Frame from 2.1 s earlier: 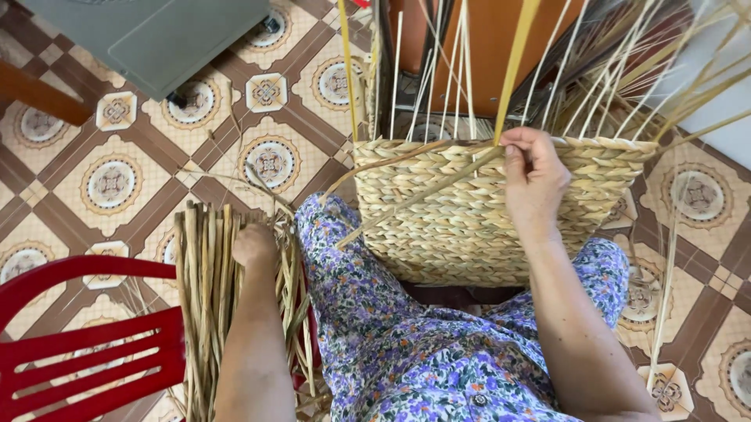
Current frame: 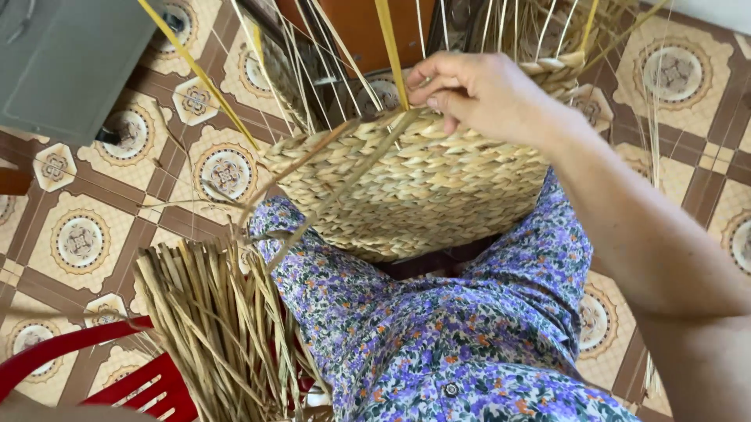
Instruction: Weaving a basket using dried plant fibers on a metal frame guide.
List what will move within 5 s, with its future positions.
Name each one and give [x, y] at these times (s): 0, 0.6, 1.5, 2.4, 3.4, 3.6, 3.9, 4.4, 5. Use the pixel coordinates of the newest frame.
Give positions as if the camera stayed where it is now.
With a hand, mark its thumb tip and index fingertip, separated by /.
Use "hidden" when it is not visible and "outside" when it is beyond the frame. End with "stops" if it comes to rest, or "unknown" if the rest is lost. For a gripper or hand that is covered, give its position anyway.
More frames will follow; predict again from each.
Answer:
tan dried fiber strand: [346, 185] [297, 237] [292, 239] [353, 226] [227, 285] [198, 299] [185, 185] [239, 283] [196, 200]
short brown dried fiber strand: [303, 159] [300, 154] [296, 146] outside [272, 130] [339, 199] [332, 257] [381, 183] [378, 213]
left hand: [97, 230]/[100, 219] [391, 114]/[388, 106] [401, 116]/[394, 96] [384, 111]/[379, 98] [355, 152]/[357, 125] [325, 147]/[321, 131] [334, 135]/[325, 127] [282, 67]/[315, 54] [311, 134]/[288, 137]
right hand: [429, 105]/[409, 86] [416, 98]/[408, 82] [430, 95]/[415, 72] [398, 101]/[400, 102] [400, 87]/[395, 88] [360, 130]/[353, 104] [361, 107]/[368, 99] [373, 95]/[363, 90] [356, 102]/[362, 93]

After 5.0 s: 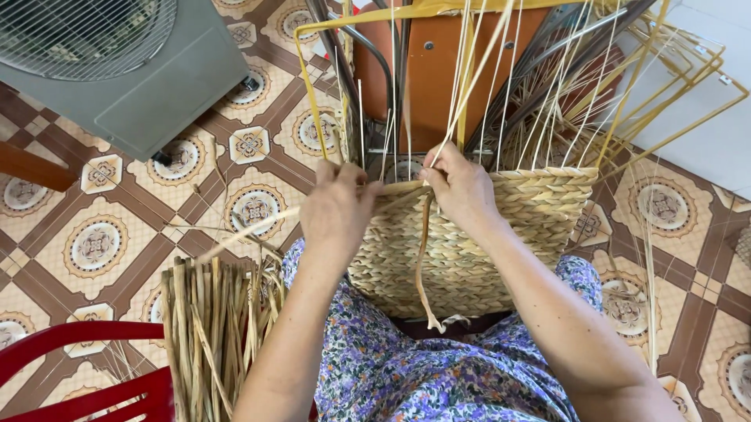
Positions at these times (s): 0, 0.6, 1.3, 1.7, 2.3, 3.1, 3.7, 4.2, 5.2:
tan dried fiber strand: [276, 218] [269, 253] [395, 116] [358, 262] [357, 253] [355, 240] [370, 197] [368, 228] [362, 297]
short brown dried fiber strand: [420, 264] [393, 178] [341, 193] [314, 200] hidden hidden hidden hidden [334, 179]
left hand: [386, 187]/[364, 186] [388, 181]/[381, 171] [418, 190]/[422, 184] [371, 189]/[375, 179] [366, 199]/[377, 185] [374, 145]/[390, 151] [350, 206]/[348, 199] [371, 204]/[362, 190] [387, 208]/[385, 199]
right hand: [424, 172]/[429, 166] [408, 191]/[409, 176] [423, 172]/[420, 171] [413, 180]/[410, 175] [410, 178]/[408, 179] [410, 171]/[407, 166] [399, 172]/[400, 167] [394, 177]/[393, 173] [389, 180]/[381, 180]

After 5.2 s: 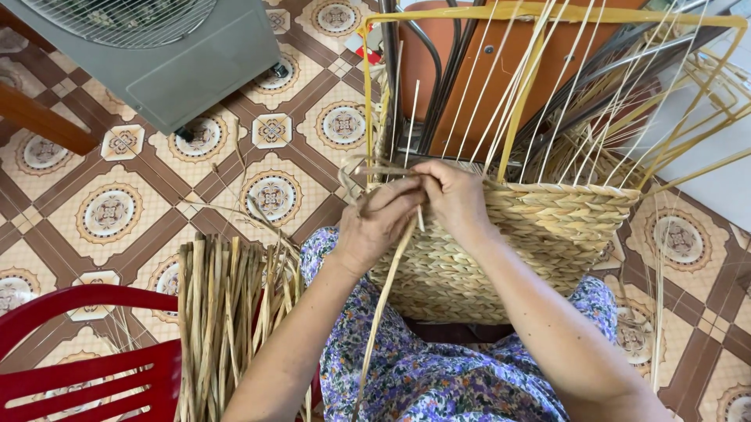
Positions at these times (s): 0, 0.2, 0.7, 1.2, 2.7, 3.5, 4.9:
woven basket on yellow metal frame: [493, 249] [491, 250] [493, 248] [492, 248] [492, 244] [494, 244] [478, 244]
tan dried fiber strand: [384, 293] [374, 283] [355, 319] [236, 220] [273, 218] [285, 293] [343, 239]
short brown dried fiber strand: [370, 171] [316, 210] [346, 197] hidden hidden hidden [369, 171]
left hand: [421, 207]/[421, 198] [390, 191]/[376, 174] [394, 221]/[413, 170] [391, 178]/[378, 167] [378, 193]/[368, 183] [392, 163]/[397, 164] [210, 252]/[201, 254]
right hand: [422, 179]/[414, 178] [419, 187]/[411, 183] [422, 171]/[422, 160] [400, 183]/[401, 178] [392, 181]/[390, 172] [410, 161]/[406, 162] [407, 181]/[400, 158]

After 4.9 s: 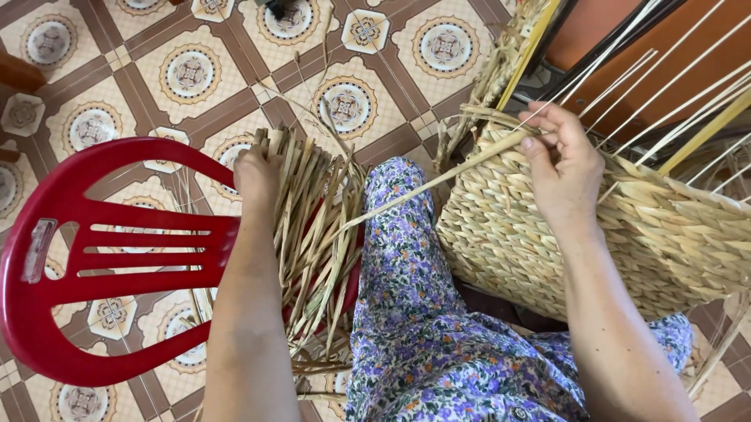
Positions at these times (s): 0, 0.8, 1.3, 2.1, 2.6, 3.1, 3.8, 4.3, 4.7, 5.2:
woven basket on yellow metal frame: [593, 240] [613, 230] [586, 250] [584, 237] [589, 233] [600, 234] [607, 233] [590, 232] stops
long pale dried fiber strand: hidden hidden hidden [333, 148] [342, 128] [343, 145] [333, 135] [324, 148] [325, 193] [366, 175]
tan dried fiber strand: [428, 185] [388, 207] [406, 212] [440, 182] [489, 152] [502, 143] outside outside outside [420, 51]
right hand: [530, 140]/[534, 109] [536, 133]/[539, 100] [521, 116]/[524, 101] [521, 138]/[521, 139] [503, 157]/[511, 155] [518, 95]/[522, 99] [509, 96]/[514, 95] [507, 86]/[513, 83] [492, 100]/[490, 103] [498, 103]/[495, 110]

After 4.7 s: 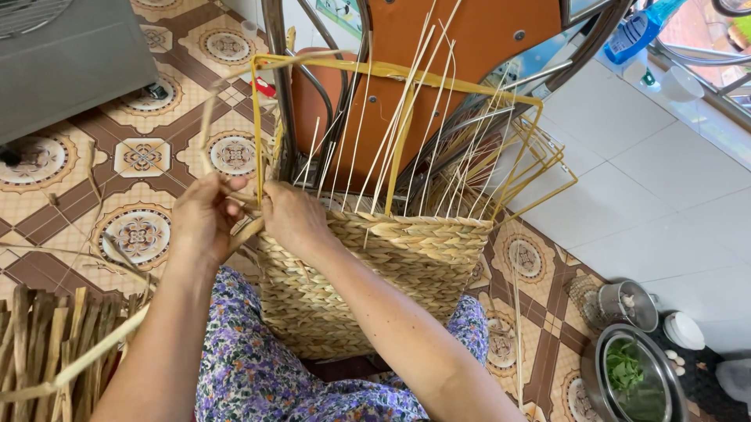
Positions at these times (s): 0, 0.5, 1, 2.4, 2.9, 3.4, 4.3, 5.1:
woven basket on yellow metal frame: [370, 281] [370, 280] [369, 280] [376, 286] stops
long pale dried fiber strand: [103, 346] [154, 306] [153, 306] [151, 315] [145, 311] [73, 268] [86, 260] [119, 299]
tan dried fiber strand: [209, 117] [182, 180] [178, 177] [163, 184] [158, 167] [119, 168] [142, 202] [275, 155]
left hand: [219, 178]/[232, 181] [8, 169]/outside unknown
right hand: [267, 203]/[267, 205] [270, 206]/[270, 212] [268, 202]/[269, 207] [267, 210]/[268, 217] [270, 208]/[264, 210] [273, 204]/[269, 192] [239, 198]/[240, 197] [291, 206]/[290, 182]

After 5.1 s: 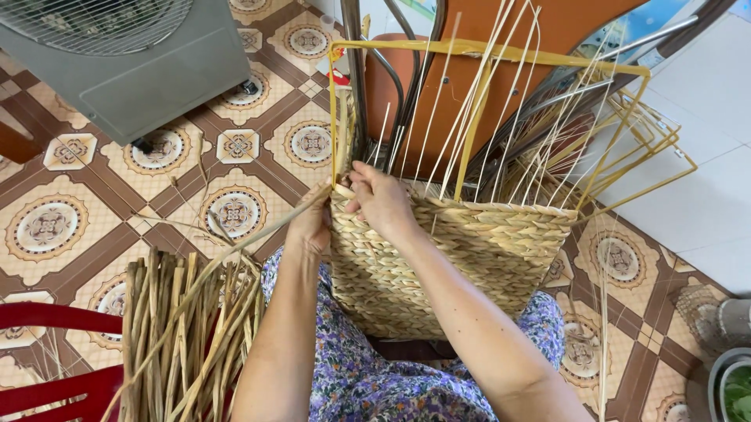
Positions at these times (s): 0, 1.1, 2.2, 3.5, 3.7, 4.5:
long pale dried fiber strand: [217, 260] [296, 275] [358, 295] [387, 316] [395, 265] [505, 188]
tan dried fiber strand: [343, 135] [408, 137] [379, 63] [494, 225] [489, 223] [472, 220]
left hand: [329, 179]/[338, 179] [335, 196]/[332, 186] [333, 181]/[335, 179] [345, 176]/[344, 178] [348, 177]/[345, 179] [354, 195]/[360, 191]
right hand: [356, 183]/[356, 161] [364, 239]/[360, 226] [346, 182]/[341, 166] [356, 207]/[356, 195] [362, 194]/[362, 194] [365, 188]/[367, 185]

